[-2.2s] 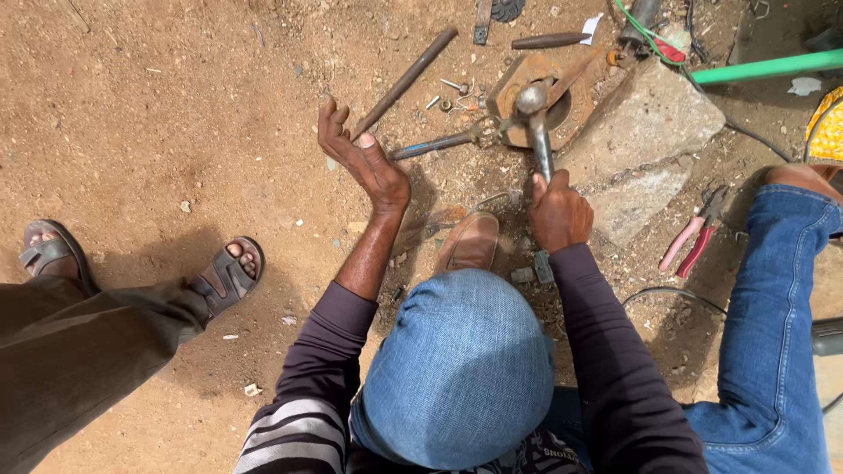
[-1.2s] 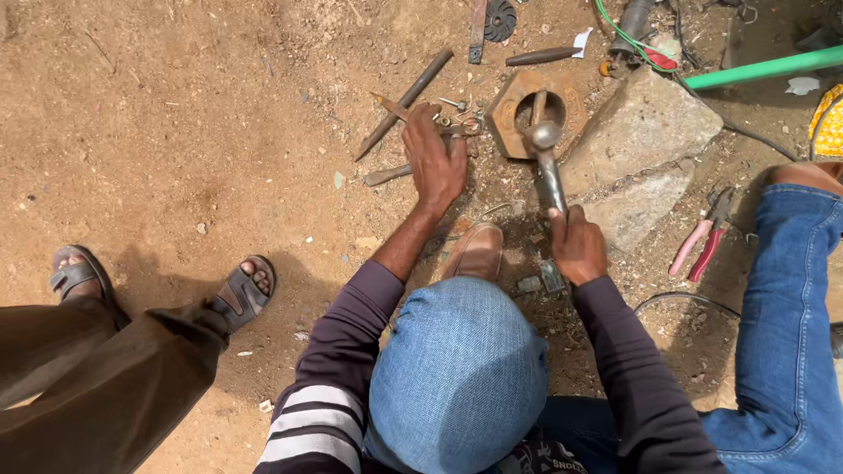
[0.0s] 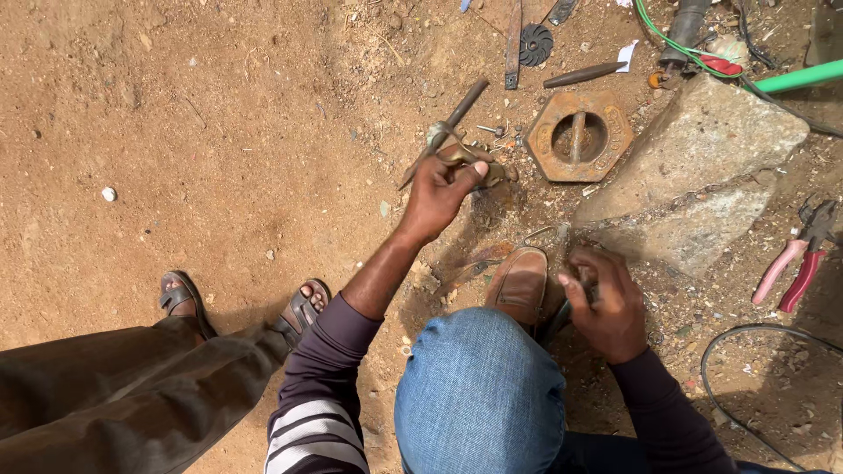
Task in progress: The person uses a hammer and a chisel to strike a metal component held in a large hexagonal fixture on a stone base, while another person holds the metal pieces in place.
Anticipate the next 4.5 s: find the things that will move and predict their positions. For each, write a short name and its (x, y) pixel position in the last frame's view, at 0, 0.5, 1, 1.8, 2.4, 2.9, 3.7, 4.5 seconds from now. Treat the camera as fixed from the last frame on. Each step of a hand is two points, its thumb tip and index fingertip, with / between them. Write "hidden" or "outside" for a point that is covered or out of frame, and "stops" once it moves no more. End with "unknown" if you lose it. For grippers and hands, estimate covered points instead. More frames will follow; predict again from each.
flat chisel with blue paint: (457, 188) (457, 188) (457, 188) (457, 188) (457, 188) (457, 188) (457, 186) (474, 176)
rusty scissor blade with brass handle: (458, 149) (570, 230) (572, 242) (572, 146) (571, 142) (570, 143) (570, 144) (579, 139)
left hand: (480, 174)/(485, 165) (537, 190)/(554, 190) (532, 210)/(525, 145) (527, 182)/(522, 174) (546, 194)/(534, 169) (535, 194)/(539, 176) (424, 193)/(424, 181) (454, 190)/(461, 180)
right hand: (566, 275)/(579, 250) (588, 256)/(564, 249) (582, 263)/(556, 264) (596, 274)/(591, 265) (574, 245)/(576, 231) (544, 210)/(557, 187) (556, 210)/(568, 193) (563, 209)/(576, 195)

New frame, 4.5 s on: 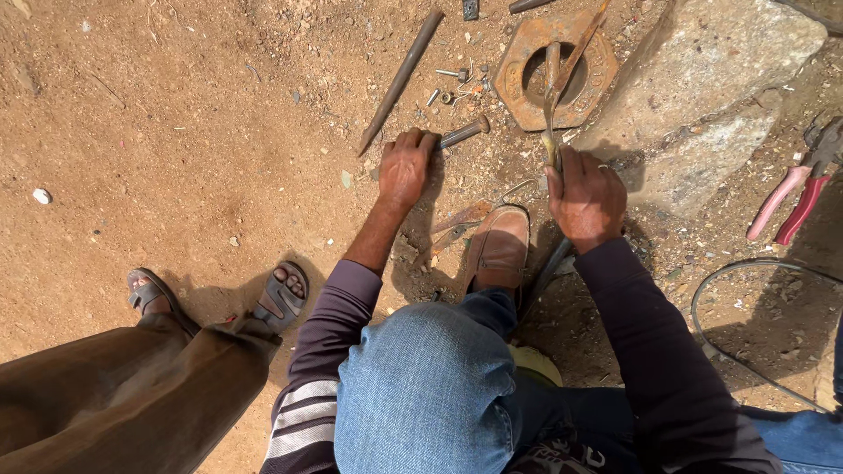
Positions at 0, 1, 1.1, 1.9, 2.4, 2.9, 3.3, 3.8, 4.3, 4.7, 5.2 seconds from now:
flat chisel with blue paint: (445, 140) (483, 91) (485, 94) (509, 84) (511, 78) (514, 80) (518, 65) (515, 43) (520, 49) (495, 80) (503, 71)
rusty scissor blade with brass handle: (555, 95) (558, 109) (557, 111) (548, 110) (546, 112) (545, 113) (547, 112) (544, 105) (540, 106) (538, 96) (539, 95)
left hand: (429, 153)/(435, 140) (494, 105)/(490, 84) (496, 108)/(492, 89) (521, 96)/(523, 73) (520, 93)/(517, 67) (525, 96)/(524, 71) (535, 87)/(528, 52) (533, 61)/(523, 18) (536, 68)/(528, 30) (501, 99)/(510, 74) (524, 85)/(512, 59)
right hand: (550, 167)/(564, 150) (595, 160)/(594, 151) (594, 160)/(594, 148) (573, 166)/(579, 154) (569, 164)/(575, 154) (570, 167)/(575, 154) (579, 165)/(577, 155) (569, 163)/(571, 153) (567, 170)/(581, 166) (584, 138)/(570, 166) (577, 149)/(584, 118)

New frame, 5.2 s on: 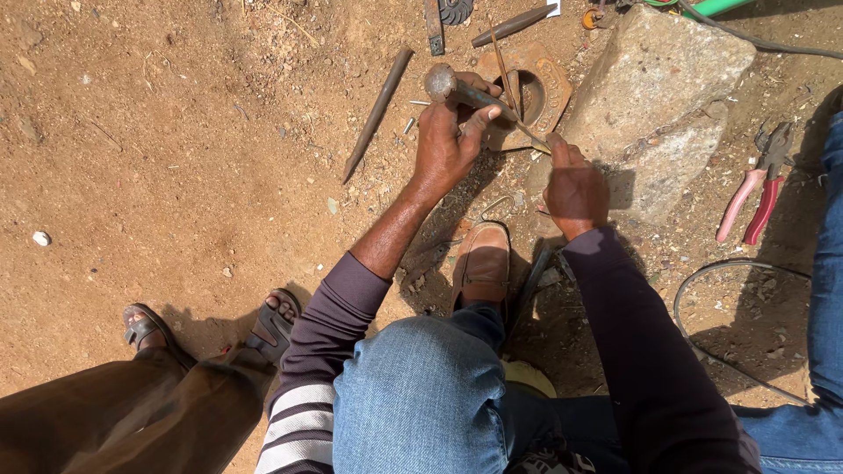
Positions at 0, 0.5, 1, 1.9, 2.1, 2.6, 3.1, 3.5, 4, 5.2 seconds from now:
flat chisel with blue paint: (476, 97) (493, 89) (525, 69) (549, 65) (544, 68) (439, 139) (443, 179) (448, 180) (449, 184) (406, 171)
rusty scissor blade with brass handle: (515, 117) (518, 121) (521, 137) (526, 140) (530, 139) (522, 128) (532, 129) (528, 135) (521, 139) (500, 115)
left hand: (496, 109)/(483, 87) (508, 103)/(502, 87) (530, 98)/(518, 41) (550, 93)/(543, 37) (550, 95)/(542, 38) (457, 148)/(442, 129) (460, 186)/(447, 171) (469, 188)/(452, 174) (471, 193)/(455, 181) (502, 167)/(492, 161)
right hand: (554, 165)/(558, 136) (555, 165)/(560, 132) (568, 167)/(559, 139) (568, 158)/(561, 137) (564, 155)/(568, 139) (555, 159)/(555, 157) (556, 168)/(546, 156) (546, 174)/(545, 177) (541, 177)/(540, 184) (535, 304)/(556, 314)

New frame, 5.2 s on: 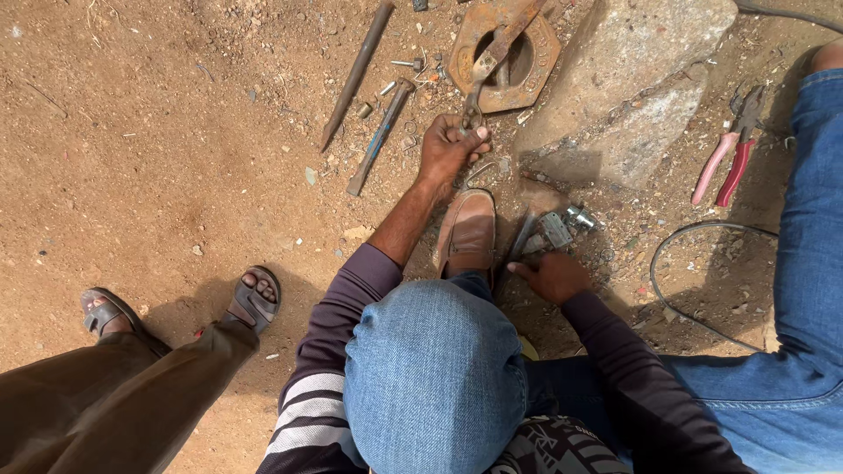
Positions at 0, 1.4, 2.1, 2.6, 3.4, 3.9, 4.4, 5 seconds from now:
metal-handled hammer: (527, 230) (826, 187) (630, 90) (626, 67) (502, 83) (496, 86) (565, 196) (554, 226)
rusty scissor blade with brass handle: (486, 63) (495, 73) (469, 84) (471, 67) (481, 27) (475, 36) (468, 72) (482, 71)
left hand: (480, 127)/(469, 121) (464, 122)/(463, 135) (399, 211)/(411, 227) (445, 115)/(434, 114) (452, 117)/(463, 135) (449, 115)/(459, 133) (475, 128)/(453, 114) (486, 127)/(458, 108)
right hand: (510, 266)/(528, 277) (667, 167)/outside (602, 189)/(656, 127) (588, 178)/(643, 109) (515, 131)/(518, 88) (517, 136)/(516, 94) (544, 236)/(553, 239) (535, 272)/(549, 272)

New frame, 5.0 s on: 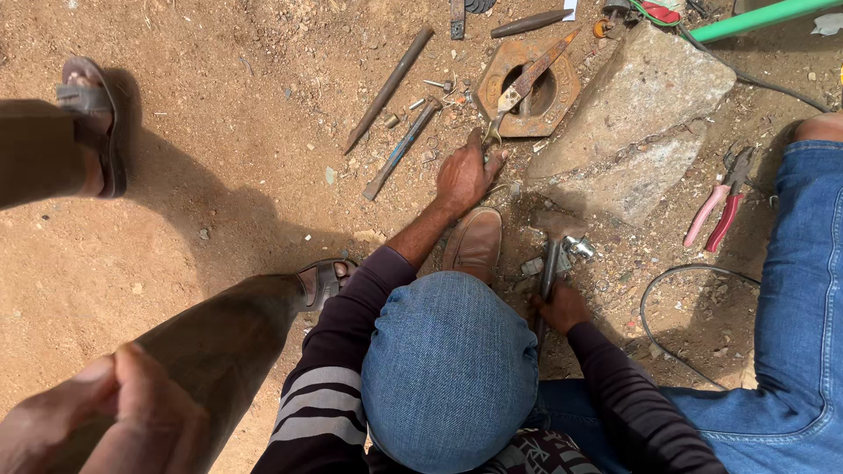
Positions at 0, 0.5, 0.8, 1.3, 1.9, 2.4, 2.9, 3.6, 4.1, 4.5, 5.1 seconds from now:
metal-handled hammer: (553, 255) (555, 262) (556, 262) (556, 259) (553, 260) (558, 261) (599, 252) (606, 259) (609, 160) stops
rusty scissor blade with brass handle: (511, 97) (520, 108) (520, 110) (512, 106) (515, 110) (521, 108) (552, 67) (525, 108) (508, 96) (434, 111) (459, 43)
rusty hexagonal iron weight: (527, 87) (527, 87) (527, 87) (527, 87) (527, 87) (527, 87) (527, 87) (527, 87) (527, 87) (527, 88) (516, 120)
left hand: (503, 152)/(477, 132) (465, 175)/(464, 163) (489, 146)/(498, 117) (479, 141)/(483, 124) (483, 156)/(496, 140) (484, 149)/(499, 134) (500, 200)/(476, 167) (502, 162)/(483, 147) (478, 147)/(483, 154) (410, 191)/(421, 195) (444, 78)/(459, 74)
right hand: (532, 298)/(545, 299) (537, 302)/(548, 298) (535, 303)/(547, 298) (532, 302)/(549, 301) (533, 304)/(551, 304) (531, 300)/(544, 300) (557, 281)/(560, 283) (555, 292)/(574, 308) (547, 176)/(561, 165) (480, 79)/(522, 20) (469, 184)/(491, 143)

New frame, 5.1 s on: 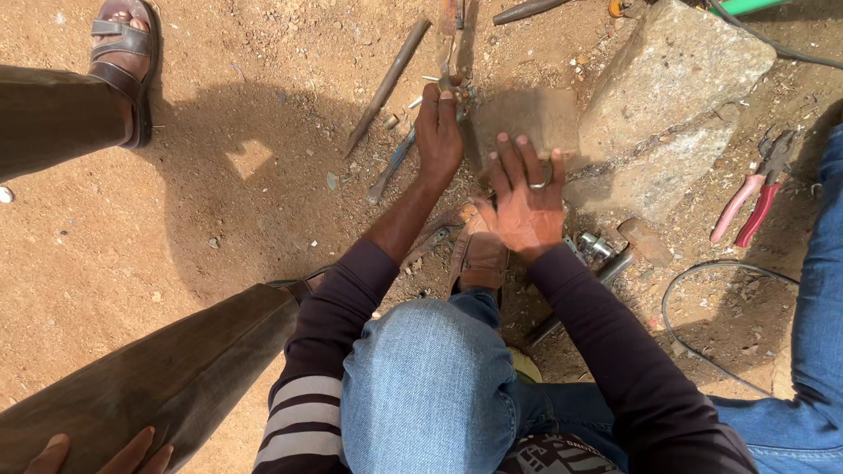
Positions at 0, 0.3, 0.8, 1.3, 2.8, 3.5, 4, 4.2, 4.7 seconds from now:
rusty scissor blade with brass handle: (448, 68) (458, 72) (398, 136) (410, 135) (495, 104) (516, 127) (516, 132) stops
rusty hexagonal iron weight: (524, 129) (517, 146) (485, 172) (477, 161) (526, 90) stops
left hand: (443, 91)/(460, 83) (461, 107)/(465, 113) (409, 171)/(421, 175) (418, 185)/(428, 186) (467, 144)/(470, 142) (478, 147)/(458, 138) (478, 146)/(465, 143) stops
right hand: (475, 200)/(497, 157) (510, 199)/(550, 160) (471, 224)/(536, 171) (457, 202)/(513, 158) (543, 107)/(587, 57) (542, 144)/(555, 124) (536, 140)/(551, 134) (528, 148)/(539, 131) (532, 146)/(540, 136)

